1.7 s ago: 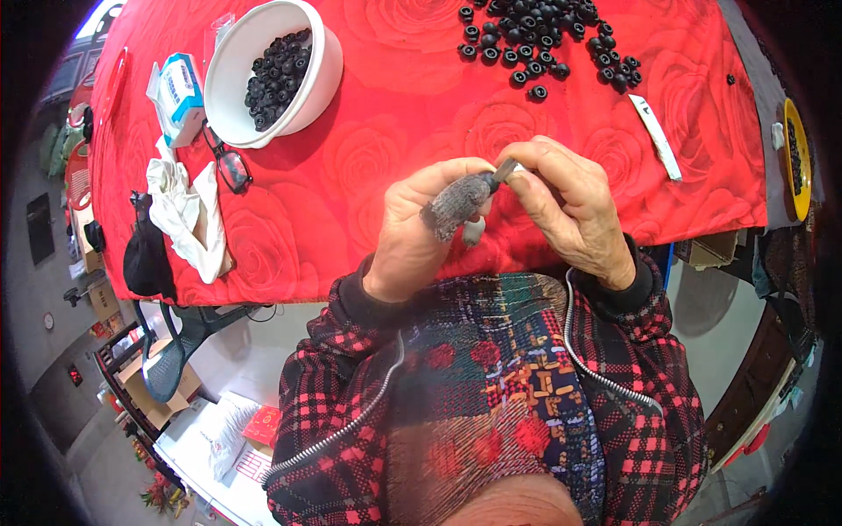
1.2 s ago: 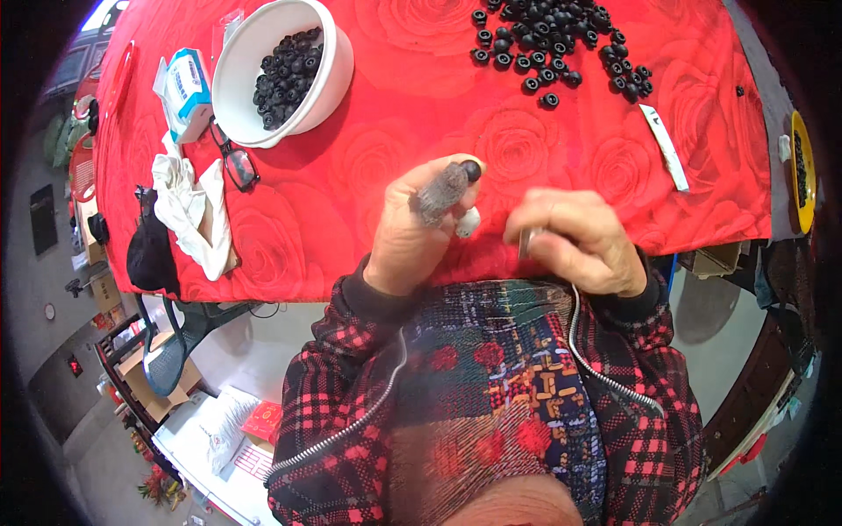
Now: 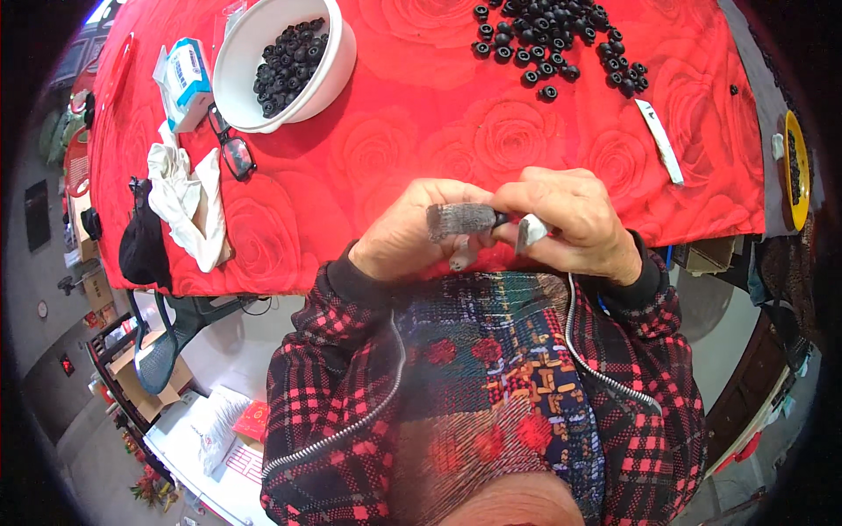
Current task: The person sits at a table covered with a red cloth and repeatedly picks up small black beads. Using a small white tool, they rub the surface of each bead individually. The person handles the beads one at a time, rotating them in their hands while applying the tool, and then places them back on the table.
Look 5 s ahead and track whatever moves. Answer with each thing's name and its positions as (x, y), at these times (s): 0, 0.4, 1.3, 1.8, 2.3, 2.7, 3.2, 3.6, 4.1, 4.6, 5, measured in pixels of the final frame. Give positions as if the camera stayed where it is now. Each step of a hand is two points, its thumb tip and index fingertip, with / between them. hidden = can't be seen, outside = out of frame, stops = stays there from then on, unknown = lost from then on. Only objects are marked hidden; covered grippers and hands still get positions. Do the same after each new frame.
small blade tool with white handle: (529, 233) (544, 231) (524, 172) (519, 172) (520, 171) (518, 174) (514, 155) (508, 163) (508, 164) (532, 186) (503, 204)
small black bead: (500, 217) (504, 207) (504, 191) (503, 190) (505, 189) (503, 189) (495, 177) (496, 179) (498, 178) (491, 175) (483, 173)
left hand: (480, 213)/(500, 213) (491, 201)/(514, 204) (479, 192)/(503, 173) (479, 185)/(503, 168) (480, 184)/(504, 168) (475, 186)/(503, 171) (471, 206)/(495, 166) (473, 203)/(494, 163) (472, 194)/(498, 165) (467, 172)/(492, 164) (463, 172)/(484, 176)
right hand: (520, 235)/(503, 204) (513, 225)/(505, 194) (532, 181)/(522, 164) (528, 178)/(519, 166) (529, 178)/(520, 168) (526, 184)/(517, 173) (524, 160)/(517, 153) (517, 165)/(510, 160) (516, 169)/(511, 164) (510, 199)/(511, 159) (493, 202)/(493, 163)

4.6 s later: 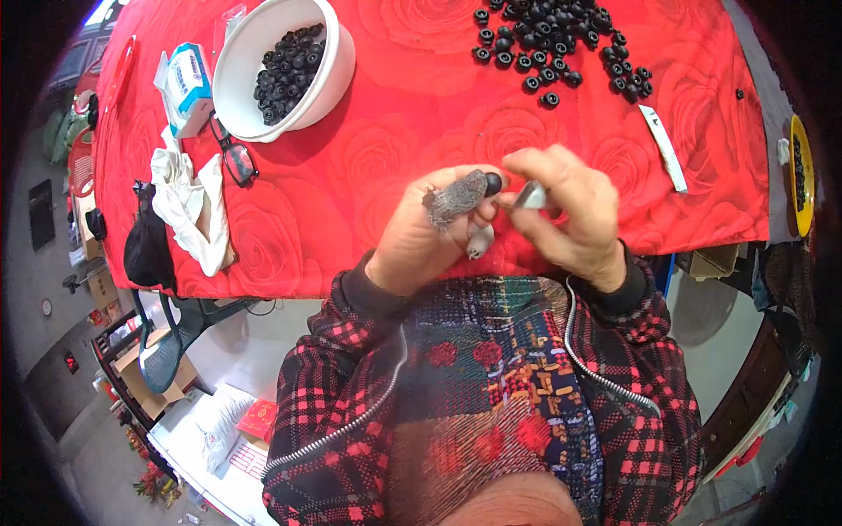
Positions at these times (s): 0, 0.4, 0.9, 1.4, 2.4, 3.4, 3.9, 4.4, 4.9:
small blade tool with white handle: (531, 197) (502, 214) (524, 175) (524, 174) (541, 239) (526, 223) (518, 218) (518, 207) (519, 200)
small black bead: (482, 57) (482, 57) (482, 57) (486, 51) (493, 236) (500, 242) (493, 232) (497, 219) (498, 212)
left hand: (466, 181)/(492, 173) (463, 181)/(484, 185) (251, 88)/(241, 69) (482, 68)/(483, 46) (480, 231)/(502, 213) (484, 245)/(500, 212) (476, 236)/(494, 206) (474, 218)/(495, 196) (477, 212)/(497, 197)
right hand: (509, 210)/(510, 170) (493, 211)/(492, 174) (517, 179)/(518, 156) (514, 182)/(520, 157) (501, 246)/(492, 215) (532, 237)/(520, 207) (528, 231)/(516, 208) (524, 220)/(515, 199) (524, 212)/(515, 195)

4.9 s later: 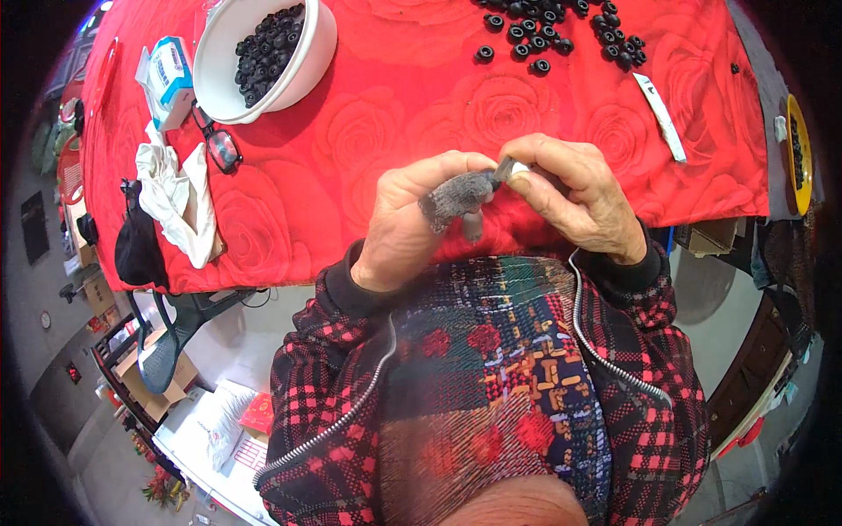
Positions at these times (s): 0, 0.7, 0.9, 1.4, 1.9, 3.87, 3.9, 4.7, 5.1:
small blade tool with white handle: (512, 168) (536, 169) (500, 191) (520, 158) (524, 229) (514, 155) (513, 155) (509, 154) (505, 151)
small black bead: (491, 180) (474, 156) (468, 154) (479, 167) (490, 214) (501, 171) (500, 171) (497, 167) (491, 164)
left hand: (468, 182)/(489, 167) (455, 170)/(474, 141) (458, 185)/(473, 139) (466, 180)/(469, 144) (474, 212)/(493, 202) (469, 170)/(495, 154) (469, 170)/(495, 154) (458, 162)/(492, 149) (464, 161)/(491, 148)
right hand: (518, 181)/(508, 164) (521, 194)/(507, 149) (498, 205)/(482, 152) (486, 172)/(483, 148) (502, 235)/(485, 193) (524, 163)/(514, 149) (523, 163)/(514, 149) (518, 158)/(509, 149) (512, 164)/(503, 154)

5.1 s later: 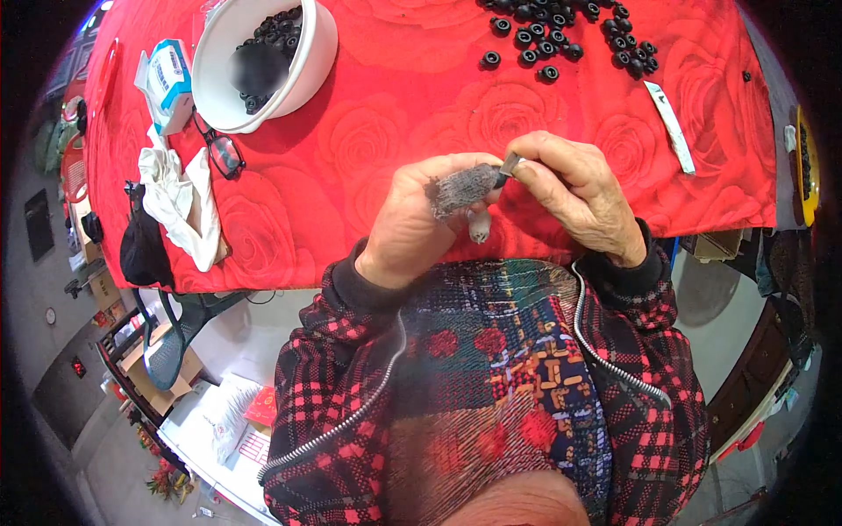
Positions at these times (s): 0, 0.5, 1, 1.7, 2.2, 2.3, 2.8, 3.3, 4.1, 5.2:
small blade tool with white handle: (513, 163) (516, 153) (504, 158) (505, 158) (505, 158) (506, 157) (551, 182) (519, 229) (561, 195) (524, 168)
small black bead: (499, 178) (494, 172) (496, 176) (496, 176) (494, 175) (495, 174) (483, 161) (490, 177) (496, 188) (500, 180)
left hand: (470, 173)/(499, 159) (462, 172)/(493, 155) (464, 176)/(496, 161) (462, 172)/(496, 158) (456, 169)/(494, 156) (459, 171)/(494, 156) (442, 156)/(487, 152) (460, 170)/(492, 165) (473, 199)/(494, 168) (469, 186)/(496, 162)
right hand: (521, 177)/(512, 166) (524, 162)/(518, 155) (513, 163)/(508, 157) (515, 160)/(508, 158) (516, 160)/(512, 155) (515, 160)/(512, 154) (520, 198)/(509, 159) (513, 210)/(501, 173) (545, 212)/(538, 167) (529, 183)/(524, 159)

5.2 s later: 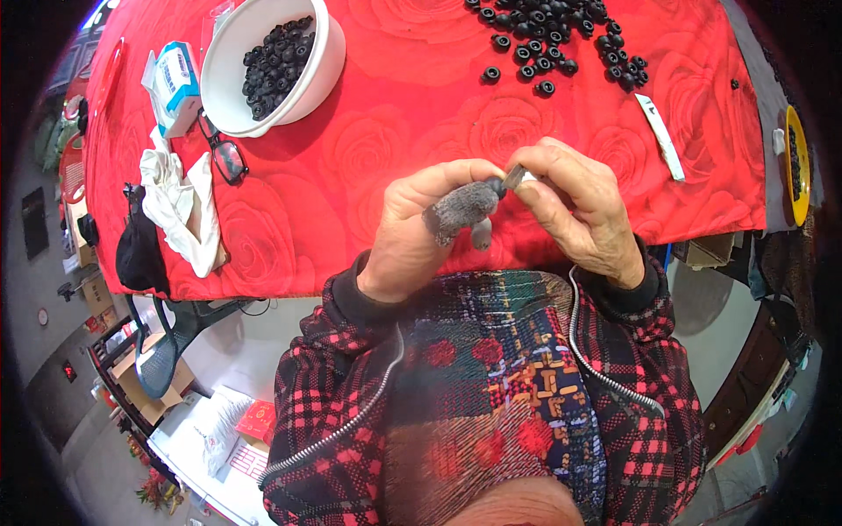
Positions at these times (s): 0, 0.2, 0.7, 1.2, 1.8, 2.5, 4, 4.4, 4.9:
small blade tool with white handle: (518, 176) (516, 176) (525, 162) (504, 164) (505, 161) (529, 163) (541, 177) (517, 172) (515, 171)
small black bead: (496, 188) (495, 187) (478, 176) (485, 177) (485, 176) (479, 167) (496, 191) stops
left hand: (468, 194)/(492, 171) (469, 193)/(492, 175) (453, 185)/(477, 162) (458, 184)/(482, 161) (458, 182)/(480, 160) (464, 183)/(473, 156) (473, 200)/(497, 177) stops
right hand: (523, 191)/(518, 168) (520, 192)/(515, 169) (528, 173)/(518, 151) (515, 180)/(504, 154) (516, 178)/(505, 153) (509, 182)/(503, 155) (540, 194)/(527, 155) (527, 182)/(514, 159) (526, 182)/(515, 162)

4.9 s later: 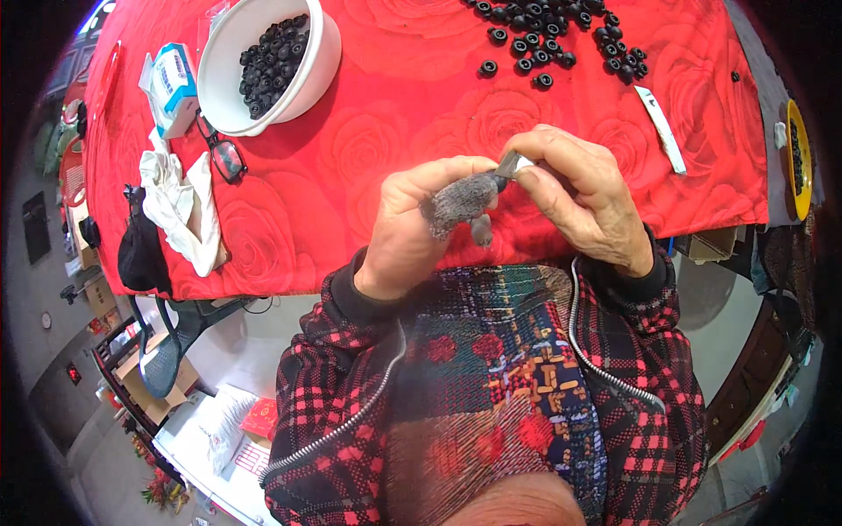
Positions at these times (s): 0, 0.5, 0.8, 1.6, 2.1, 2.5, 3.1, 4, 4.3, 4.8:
small blade tool with white handle: (514, 164) (511, 165) (520, 211) (499, 215) (528, 163) (529, 166) (549, 134) (514, 144) stops
small black bead: (497, 180) (498, 180) (479, 161) (477, 172) hidden hidden hidden hidden hidden hidden
small black bead: (487, 68) (487, 68) (487, 68) (487, 68) (487, 68) (492, 68) (489, 133) (491, 158) (491, 157) (494, 152)
left hand: (471, 185)/(497, 166) (466, 185)/(497, 167) (444, 161)/(484, 158) (451, 175)/(480, 165) (245, 82)/(223, 64) (492, 78)/(490, 61) (470, 141)/(488, 122) (483, 170)/(495, 144) (483, 171)/(498, 146) (480, 163)/(496, 144)
right hand: (526, 175)/(514, 155) (522, 174)/(515, 162) (518, 227)/(508, 209) (499, 199)/(494, 172) (518, 157)/(527, 142) (521, 165)/(527, 144) (553, 145)/(536, 128) (518, 156)/(509, 135) stops

